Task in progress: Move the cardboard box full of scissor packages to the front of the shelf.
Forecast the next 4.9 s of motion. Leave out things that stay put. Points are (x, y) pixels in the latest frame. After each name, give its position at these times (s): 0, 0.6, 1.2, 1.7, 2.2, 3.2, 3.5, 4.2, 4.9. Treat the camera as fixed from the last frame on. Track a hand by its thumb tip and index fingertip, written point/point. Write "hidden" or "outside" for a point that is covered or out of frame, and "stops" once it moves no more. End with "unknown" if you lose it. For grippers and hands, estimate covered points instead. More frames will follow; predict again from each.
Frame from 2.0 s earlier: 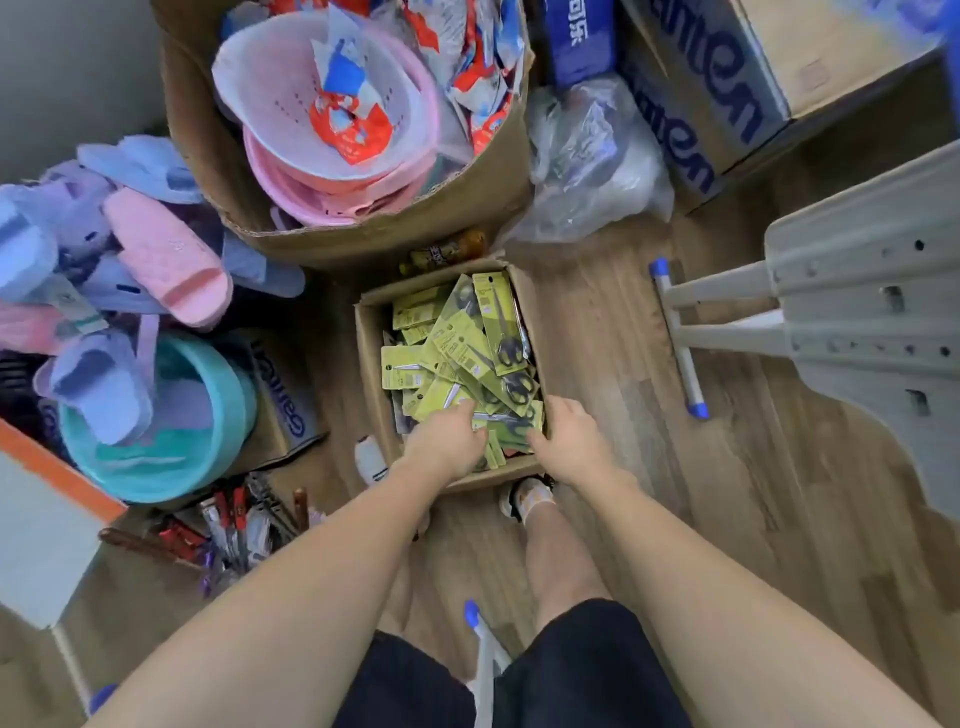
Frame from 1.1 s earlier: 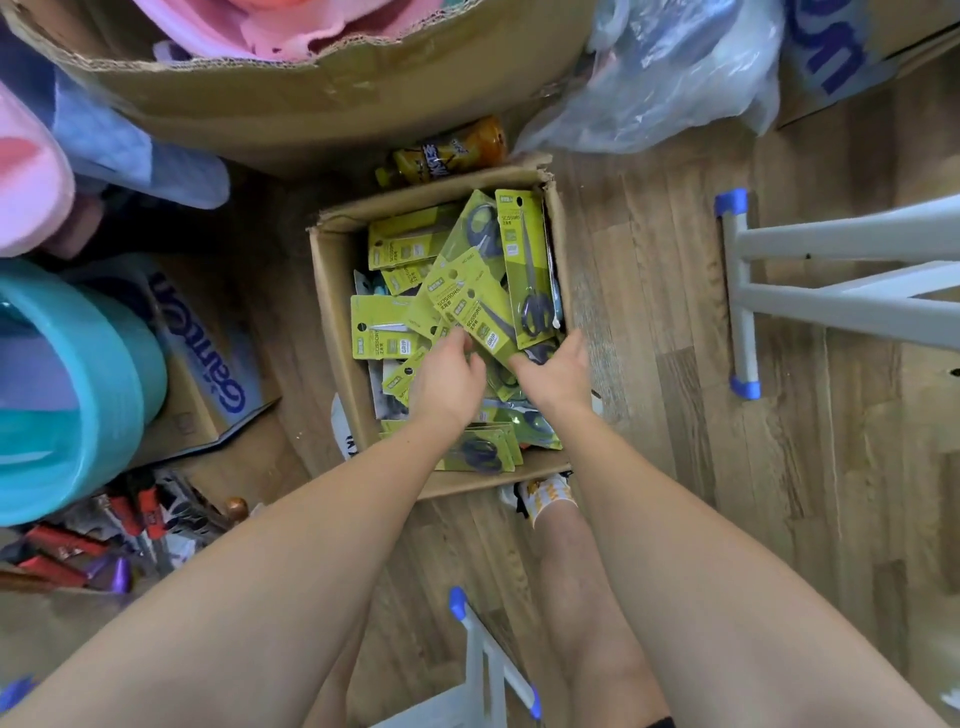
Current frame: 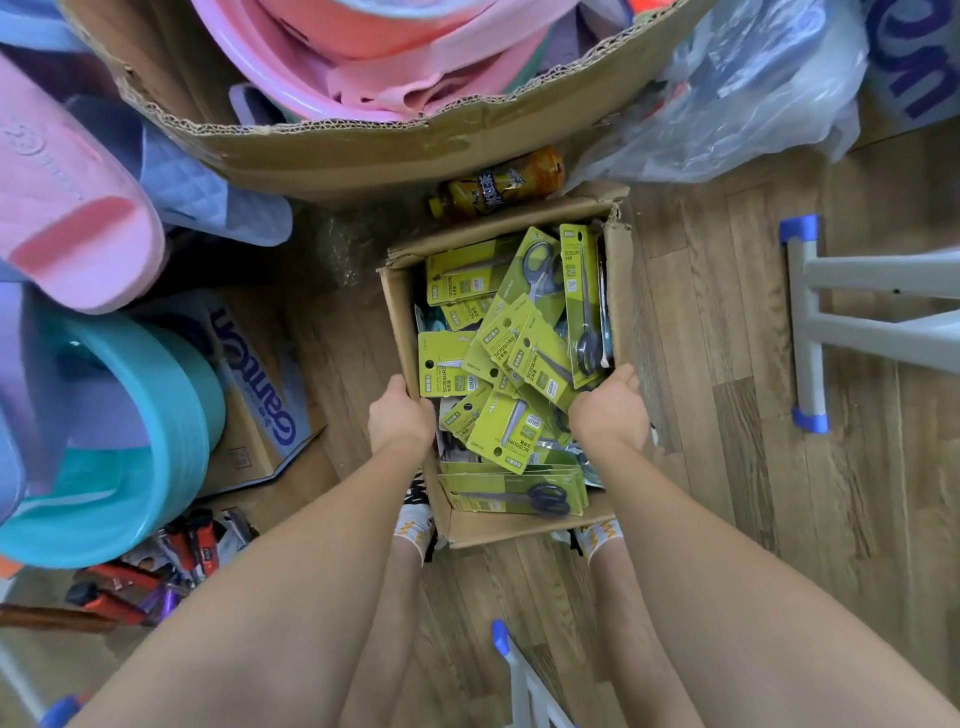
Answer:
open cardboard box of scissor packages: (510, 372) (508, 370) (532, 462) outside hidden outside outside outside outside
left hand: (413, 399)/(411, 399) (421, 403)/(422, 420) (398, 485)/(387, 492) outside/(348, 715) unknown
right hand: (593, 401)/(625, 374) (625, 395)/(637, 362) (681, 499)/(683, 472) outside unknown

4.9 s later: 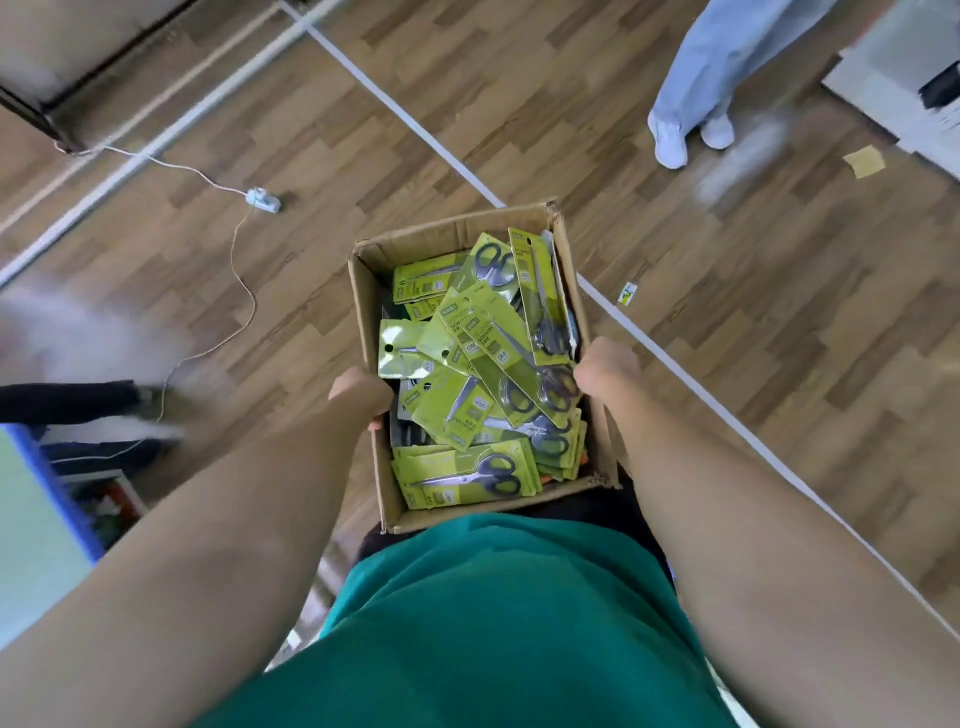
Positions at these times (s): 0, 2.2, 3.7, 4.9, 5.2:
open cardboard box of scissor packages: (480, 371) outside outside outside outside
left hand: (367, 397)/(375, 402) outside outside outside outside
right hand: (594, 370)/(591, 373) outside outside outside outside

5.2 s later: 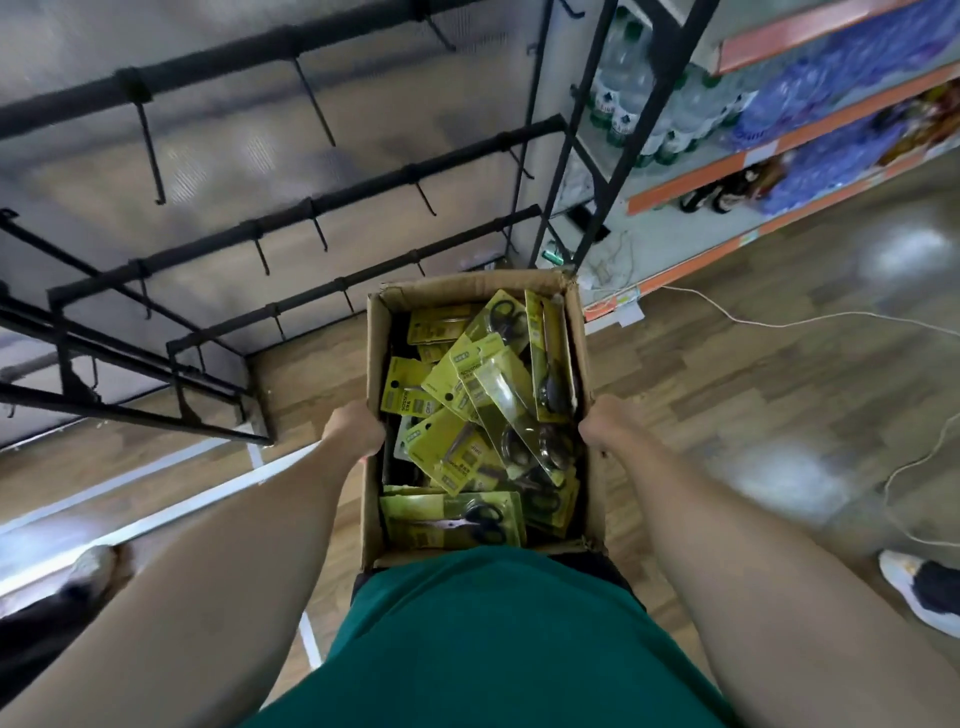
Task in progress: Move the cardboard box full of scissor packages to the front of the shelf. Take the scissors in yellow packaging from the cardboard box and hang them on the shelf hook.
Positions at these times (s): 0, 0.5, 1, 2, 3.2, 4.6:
open cardboard box of scissor packages: (480, 420) (492, 359) (532, 332) (492, 420) (496, 401) (495, 407)
scissors in yellow packaging: (492, 332) (492, 332) (492, 332) (492, 332) (492, 332) (474, 412)
left hand: (369, 430)/(373, 439) (386, 359)/(387, 369) (464, 346)/(473, 357) (424, 447)/(425, 456) (469, 412)/(460, 408) (469, 399)/(469, 395)
right hand: (591, 425)/(597, 419) (592, 352)/(597, 355) (646, 285)/(642, 288) (572, 382)/(571, 380) (546, 392)/(540, 380) (506, 393)/(498, 376)

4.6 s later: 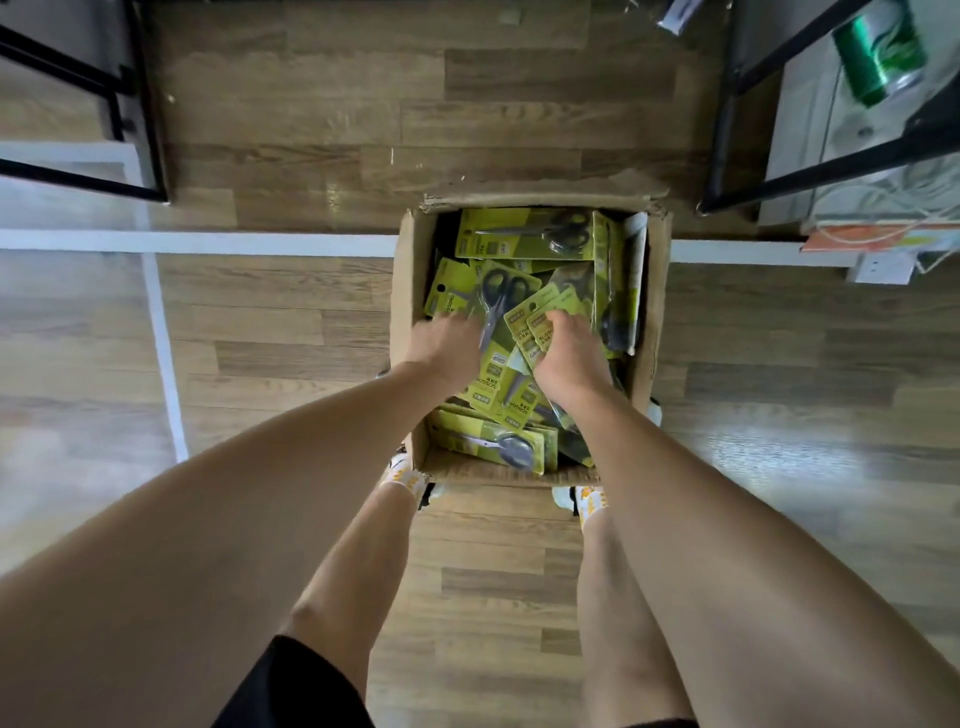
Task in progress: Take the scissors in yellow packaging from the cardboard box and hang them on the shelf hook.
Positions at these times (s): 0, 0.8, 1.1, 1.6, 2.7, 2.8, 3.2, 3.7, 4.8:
scissors in yellow packaging: (552, 342) (566, 332) (538, 363) (497, 392) outside hidden hidden hidden hidden
scissors in yellow packaging: (492, 315) (497, 395) (504, 426) (481, 449) (475, 553) (470, 605) hidden hidden hidden
left hand: (468, 339)/(475, 322) (493, 348)/(503, 306) (510, 387)/(475, 332) (496, 400)/(465, 351) (491, 425)/(495, 364) (481, 426)/(483, 353) (221, 707)/(230, 550) unknown
right hand: (547, 358)/(553, 310) (538, 354)/(555, 302) (537, 383)/(550, 314) (548, 376)/(536, 336) (573, 375)/(571, 382) (583, 368)/(583, 381) unknown

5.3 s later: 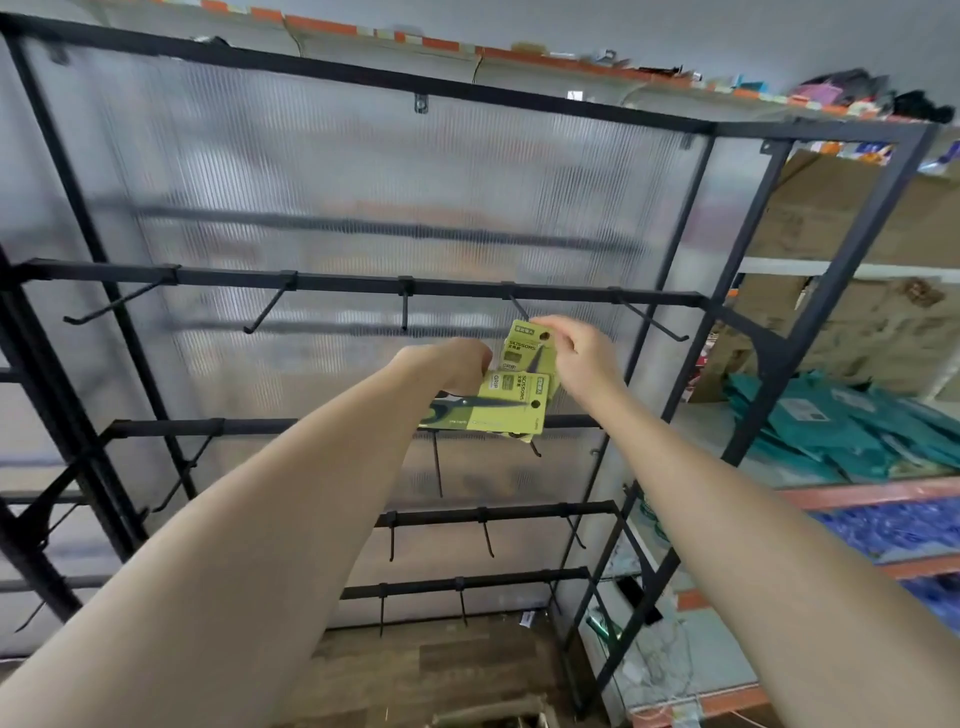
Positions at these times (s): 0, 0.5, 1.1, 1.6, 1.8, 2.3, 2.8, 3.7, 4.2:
scissors in yellow packaging: (526, 365) (503, 350) (499, 340) (518, 367) stops
scissors in yellow packaging: (483, 404) (465, 385) (473, 385) (511, 414) (528, 434) (528, 392) (506, 369) (511, 379) (511, 379)
left hand: (463, 377)/(477, 380) (443, 358)/(475, 360) (471, 361)/(489, 359) (504, 390)/(502, 399) (527, 390)/(518, 389) (525, 337)/(529, 339) (503, 323)/(496, 339) (480, 548)/(475, 535) (505, 726)/(498, 718)
right hand: (558, 330)/(536, 320) (536, 310)/(543, 323) (543, 320)/(548, 320) (554, 383)/(548, 380) (551, 394)/(546, 381) (566, 342)/(556, 335) (562, 343)/(560, 311) (513, 556)/(515, 535) outside/(552, 725)

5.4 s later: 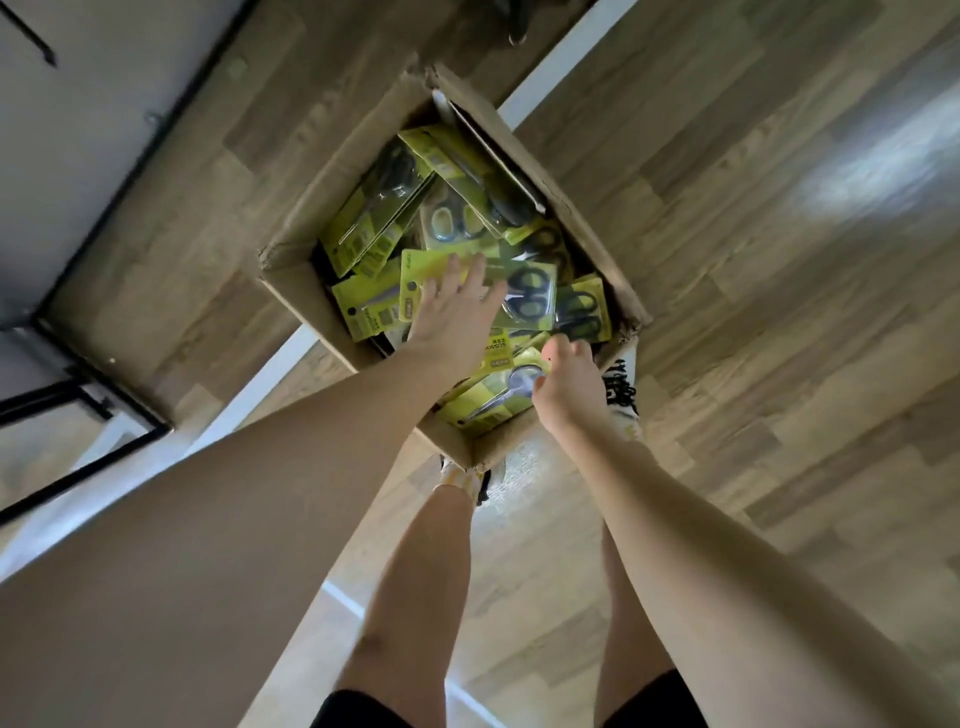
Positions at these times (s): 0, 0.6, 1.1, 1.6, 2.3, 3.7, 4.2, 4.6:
scissors in yellow packaging: hidden (424, 347) (408, 394) hidden hidden hidden hidden hidden
left hand: (461, 328)/(496, 275) (469, 368)/(448, 334) (389, 433)/(409, 379) unknown
right hand: (546, 380)/(546, 357) (526, 381)/(528, 363) (518, 357)/(519, 331) unknown

